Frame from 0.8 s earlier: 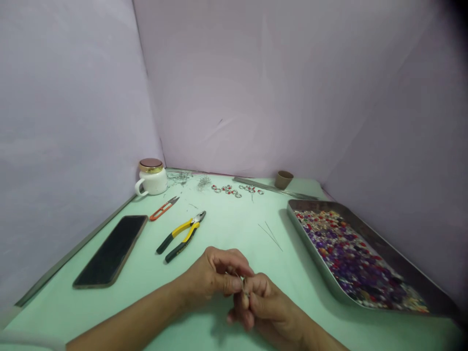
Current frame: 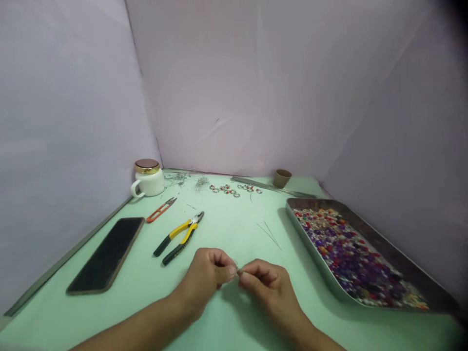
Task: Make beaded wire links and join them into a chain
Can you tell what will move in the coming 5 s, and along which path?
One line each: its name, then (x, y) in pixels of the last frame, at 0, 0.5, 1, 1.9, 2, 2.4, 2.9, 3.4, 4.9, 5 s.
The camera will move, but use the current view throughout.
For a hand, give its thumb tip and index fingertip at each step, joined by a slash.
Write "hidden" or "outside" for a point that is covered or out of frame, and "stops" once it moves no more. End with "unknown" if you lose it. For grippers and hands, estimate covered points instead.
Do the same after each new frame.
thin wire with red and pearl beads: (238, 273) (240, 267) (241, 277) (251, 251) (249, 257) (238, 275) (240, 262) (230, 243) (234, 253) (234, 256)
left hand: (238, 271)/(233, 274) (242, 269)/(240, 265) (247, 275)/(239, 280) (203, 241)/(200, 235) (224, 252)/(222, 241) (239, 269)/(235, 278) (234, 258)/(235, 268) (222, 241)/(223, 246) (223, 247)/(223, 250) (223, 248)/(223, 253)
right hand: (239, 275)/(239, 282) (242, 271)/(241, 277) (241, 283)/(241, 292) (253, 251)/(247, 258) (250, 256)/(244, 264) (239, 279)/(235, 288) (244, 269)/(241, 272) (251, 256)/(255, 235) (247, 247)/(243, 250) (245, 248)/(241, 252)

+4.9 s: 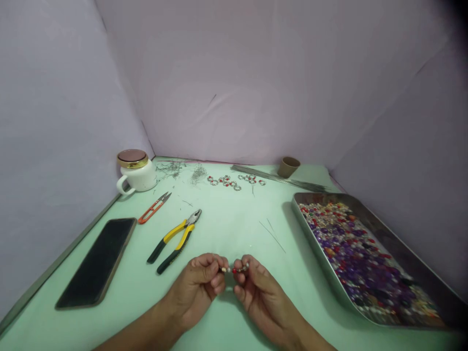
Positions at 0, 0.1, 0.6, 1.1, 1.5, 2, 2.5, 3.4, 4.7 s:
thin wire with red and pearl beads: (235, 270) (235, 274) (234, 284) (235, 286) (235, 301) (233, 274) (232, 277) (232, 284) (232, 282)
left hand: (222, 265)/(222, 266) (222, 266)/(223, 270) (225, 267)/(226, 278) (225, 269)/(230, 281) (231, 279)/(229, 298) (226, 262)/(228, 272) (229, 270)/(227, 277) (228, 275)/(229, 278) (227, 279)/(230, 286)
right hand: (249, 263)/(245, 265) (248, 264)/(243, 268) (245, 268)/(242, 274) (250, 277)/(243, 281) (245, 285)/(241, 299) (247, 267)/(239, 267) (244, 267)/(237, 268) (240, 281)/(238, 270) (233, 282)/(233, 272)

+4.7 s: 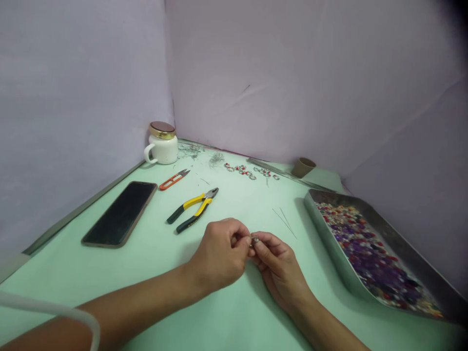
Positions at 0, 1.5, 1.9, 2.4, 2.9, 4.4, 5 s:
thin wire with red and pearl beads: (253, 243) (252, 250) (245, 257) (243, 254) (246, 255) (252, 247) (247, 246)
left hand: (250, 239)/(252, 246) (249, 244)/(251, 253) (243, 248)/(247, 257) (242, 243)/(247, 235) (245, 247)/(244, 242) (250, 246)/(250, 246) (244, 246)/(248, 248)
right hand: (255, 242)/(253, 237) (251, 250)/(249, 246) (247, 257)/(252, 251) (246, 257)/(249, 247) (244, 260)/(250, 251) (252, 249)/(255, 245) (247, 247)/(249, 246)

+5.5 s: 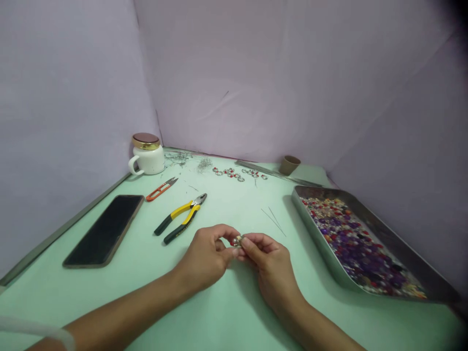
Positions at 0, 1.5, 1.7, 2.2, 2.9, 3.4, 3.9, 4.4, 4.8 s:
thin wire with red and pearl beads: (238, 242) (228, 247) (221, 238) (237, 243) (239, 242) (241, 244) (238, 248) (239, 247) (236, 245)
left hand: (238, 250)/(239, 242) (236, 255)/(238, 254) (234, 244)/(236, 243) (240, 242)/(245, 241) (238, 247)/(239, 247) (240, 247)/(237, 257) (234, 253)/(233, 265) (234, 253)/(232, 263) (231, 242)/(233, 248)
right hand: (241, 239)/(241, 241) (242, 251)/(236, 253) (242, 252)/(239, 258) (241, 243)/(235, 237) (241, 247)/(238, 233) (241, 251)/(238, 238) (239, 256)/(236, 243) (242, 255)/(238, 242) (238, 251)/(238, 238)

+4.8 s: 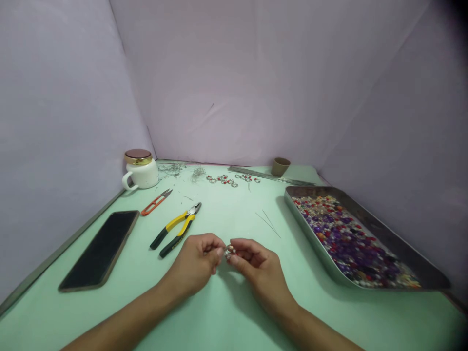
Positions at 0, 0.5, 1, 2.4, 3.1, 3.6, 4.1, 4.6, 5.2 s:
thin wire with red and pearl beads: (230, 252) (230, 255) (228, 271) (225, 269) (230, 274) (228, 250) (233, 255) (230, 241) (229, 250)
left hand: (224, 250)/(227, 255) (229, 258)/(227, 264) (220, 263)/(219, 269) (220, 258)/(223, 265) (212, 269)/(223, 271) (216, 249)/(220, 256) (219, 259)/(223, 267) (221, 248)/(224, 256) (223, 250)/(230, 254)
right hand: (231, 258)/(231, 245) (231, 252)/(231, 250) (225, 265)/(226, 266) (226, 269)/(229, 261) (233, 275)/(230, 271) (234, 251)/(229, 246) (233, 253)/(227, 247) (236, 247)/(229, 235) (234, 255)/(229, 253)

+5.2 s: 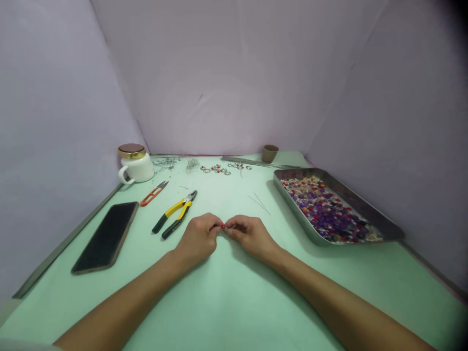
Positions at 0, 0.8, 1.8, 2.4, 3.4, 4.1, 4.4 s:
thin wire with red and pearl beads: (224, 227) (227, 224) (227, 214) (224, 220) stops
left hand: (218, 227)/(225, 230) (222, 229)/(223, 232) (218, 220)/(220, 220) (222, 221)/(222, 226) stops
right hand: (228, 230)/(224, 230) (232, 228)/(222, 220) (232, 215)/(232, 208) (225, 222)/(225, 217) (226, 221)/(226, 220) (224, 223)/(224, 225) (223, 224)/(223, 226)

